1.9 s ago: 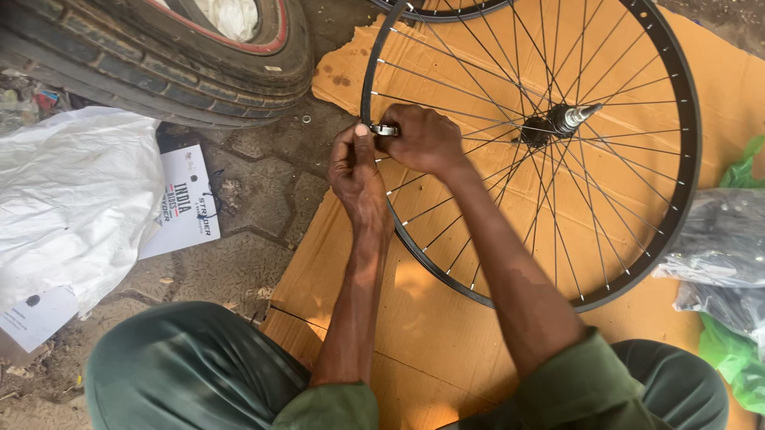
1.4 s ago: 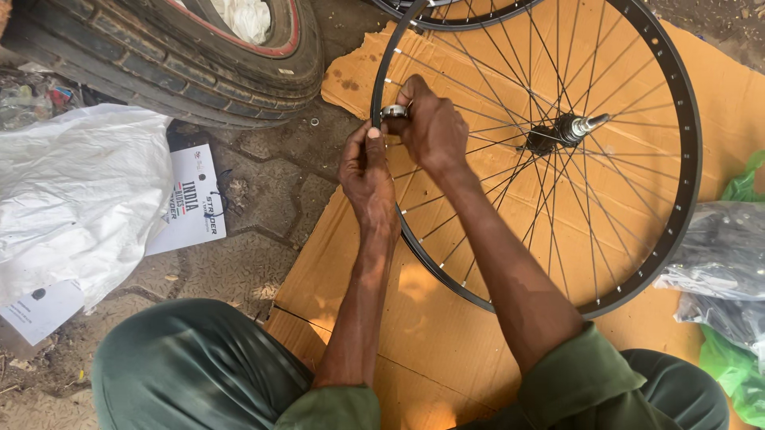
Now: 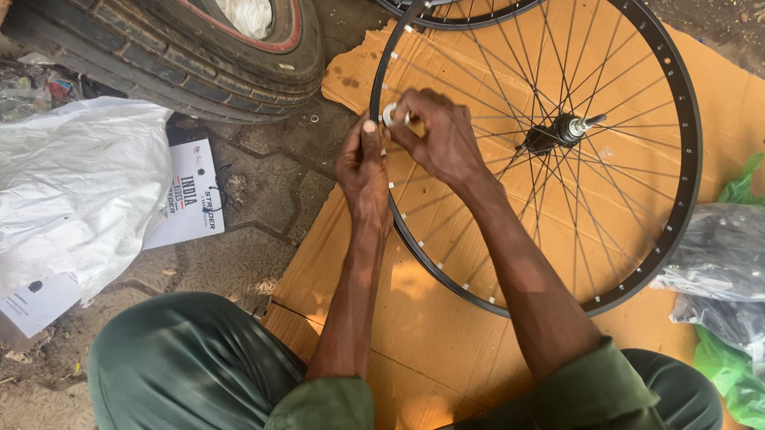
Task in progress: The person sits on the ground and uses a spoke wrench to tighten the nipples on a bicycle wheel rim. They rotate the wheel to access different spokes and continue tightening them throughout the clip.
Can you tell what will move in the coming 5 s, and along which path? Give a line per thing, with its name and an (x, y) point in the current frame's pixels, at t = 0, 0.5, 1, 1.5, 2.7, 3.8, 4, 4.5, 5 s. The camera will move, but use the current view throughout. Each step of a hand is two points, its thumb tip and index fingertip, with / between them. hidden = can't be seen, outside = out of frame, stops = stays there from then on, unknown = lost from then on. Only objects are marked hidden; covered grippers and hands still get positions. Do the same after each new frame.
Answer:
round silver spoke wrench: (394, 116) (396, 112) (392, 113) (394, 144) (391, 140) (395, 137) (407, 96) (396, 121) (394, 122)
left hand: (370, 125)/(377, 115) (369, 124)/(379, 115) (369, 126)/(378, 112) (366, 125)/(368, 156) (367, 130)/(374, 152) (369, 129)/(381, 138) (369, 130)/(378, 120) stops
right hand: (391, 126)/(404, 125) (394, 111)/(404, 127) (392, 137)/(406, 129) (393, 131)/(406, 142) (395, 127)/(408, 148) (395, 144)/(406, 144) (401, 103)/(413, 95) (386, 122)/(387, 109) (401, 116)/(411, 113)

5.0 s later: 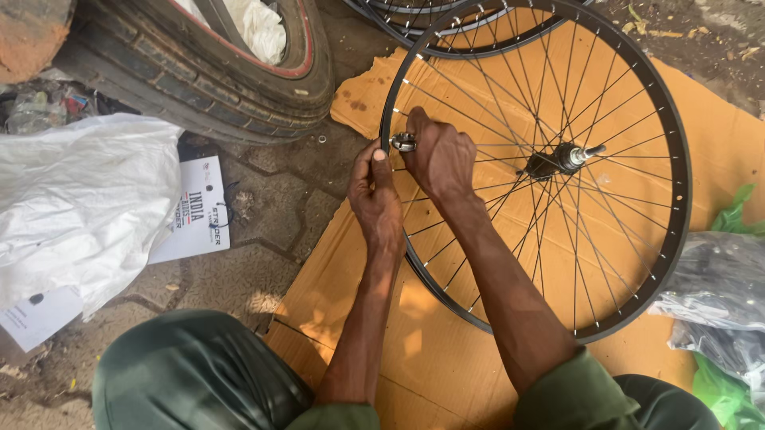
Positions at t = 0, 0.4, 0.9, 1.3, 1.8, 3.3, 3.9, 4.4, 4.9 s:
round silver spoke wrench: (404, 142) (403, 141) (417, 148) (403, 151) (420, 145) (415, 131) (398, 148) stops
right hand: (411, 137)/(421, 135) (400, 145)/(418, 150) (413, 165)/(416, 138) (397, 153)/(410, 159) (413, 157)/(421, 138) (408, 137)/(423, 118) (397, 137)/(410, 155) (394, 155)/(404, 135) (391, 160)/(394, 148)

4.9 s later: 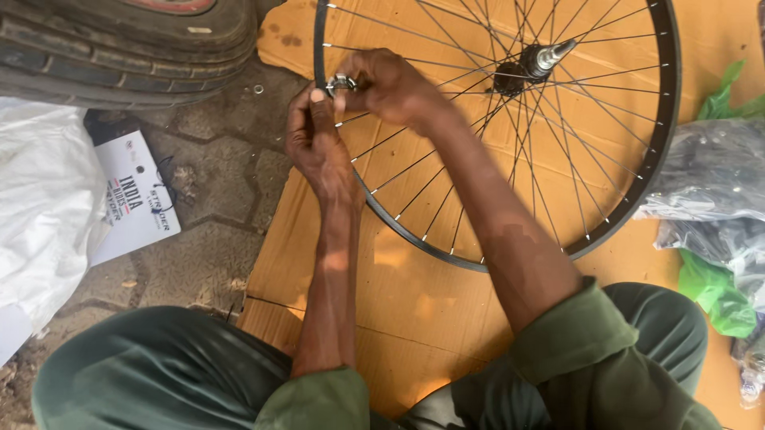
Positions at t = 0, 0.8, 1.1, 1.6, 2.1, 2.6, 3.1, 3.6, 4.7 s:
round silver spoke wrench: (342, 85) (343, 83) (343, 81) (366, 112) (348, 119) (350, 118) (353, 113) (343, 114) (342, 93)
left hand: (317, 93)/(327, 84) (316, 91)/(326, 80) (317, 90)/(326, 81) (315, 89)/(326, 80) (318, 88)/(326, 79) (317, 85)/(327, 77) (315, 87)/(325, 77) (314, 86)/(325, 80) (318, 85)/(327, 107)
right hand: (330, 103)/(332, 89) (340, 103)/(354, 91) (339, 103)/(356, 93) (355, 128)/(360, 109) (362, 130)/(367, 128) (344, 95)/(362, 107) (357, 137)/(356, 116) (341, 111)/(362, 116) (336, 75)/(359, 92)

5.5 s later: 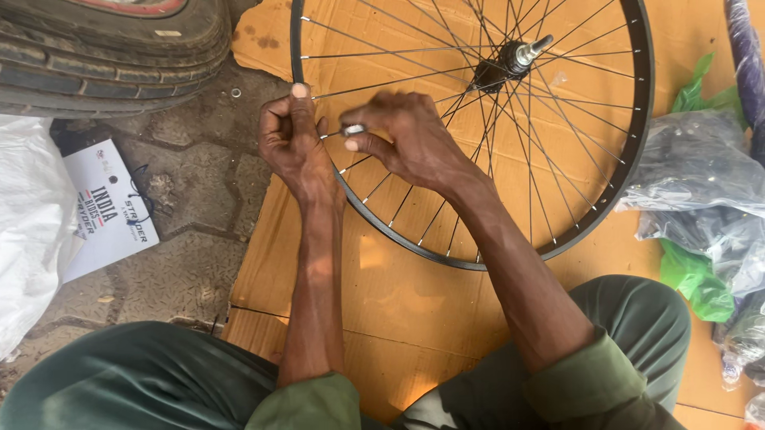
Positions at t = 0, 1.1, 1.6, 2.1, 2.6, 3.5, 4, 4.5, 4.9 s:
round silver spoke wrench: (354, 129) (315, 94) (330, 103) (323, 124) (354, 119) (333, 87) (312, 82) (336, 111) (320, 110)
left hand: (298, 91)/(306, 111) (290, 103)/(305, 105) (284, 98)/(299, 136) (288, 98)/(299, 145) (291, 93)/(303, 97) (290, 97)/(305, 96) (290, 99)/(303, 123) (290, 96)/(303, 132) (289, 98)/(301, 130)
right hand: (341, 146)/(341, 121) (309, 81)/(332, 101) (331, 124)/(328, 91) (319, 128)/(337, 123) (352, 144)/(348, 111) (337, 102)/(336, 74) (307, 94)/(321, 94) (329, 126)/(329, 97) (317, 131)/(336, 123)

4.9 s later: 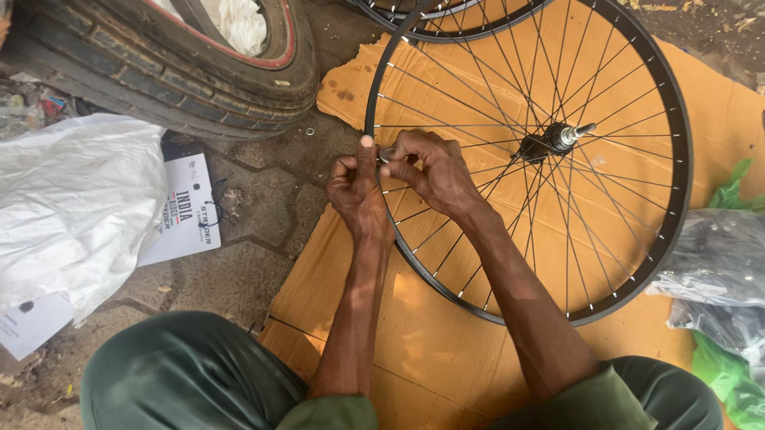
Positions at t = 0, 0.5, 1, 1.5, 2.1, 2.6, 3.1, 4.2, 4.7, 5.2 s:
round silver spoke wrench: (388, 154) (402, 155) (390, 151) (402, 161) (392, 158) (413, 135) (394, 131) (407, 137) (410, 169) (399, 168)
left hand: (365, 141)/(368, 168) (365, 140)/(372, 150) (366, 139)/(373, 159) (367, 140)/(373, 162) (369, 141)/(374, 168) (373, 137)/(385, 144) stops
right hand: (382, 171)/(399, 167) (392, 169)/(397, 144) (399, 169)/(403, 165) (403, 175)/(401, 155) (392, 173)/(408, 166) (406, 151)/(411, 122) (384, 141)/(398, 137) (412, 155)/(416, 130) (401, 181)/(401, 158) (395, 188)/(411, 185)

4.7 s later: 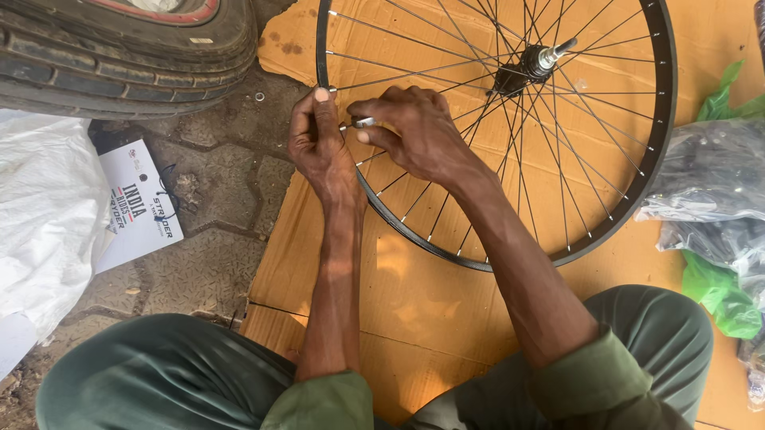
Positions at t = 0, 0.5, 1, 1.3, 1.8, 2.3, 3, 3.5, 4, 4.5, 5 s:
round silver spoke wrench: (365, 122) (352, 123) (369, 115) (372, 153) (364, 156) (354, 121) (348, 117) (352, 112) (343, 111) (356, 83) (346, 119)
left hand: (319, 94)/(333, 91) (317, 96)/(329, 94) (322, 93)/(331, 89) (319, 89)/(331, 87) (318, 89)/(328, 86) (322, 93)/(324, 84) (316, 94)/(321, 134) (321, 93)/(325, 131) (314, 90)/(319, 131) (320, 109)/(328, 119) (315, 105)/(330, 129)
right hand: (356, 137)/(352, 111) (352, 146)/(369, 141) (365, 138)/(370, 109) (364, 164)/(368, 152) (366, 174)/(380, 165) (358, 137)/(370, 129) (352, 98)/(370, 116) (344, 135)/(350, 99) (336, 115)/(342, 121) (342, 87)/(361, 79) (336, 103)/(354, 113)

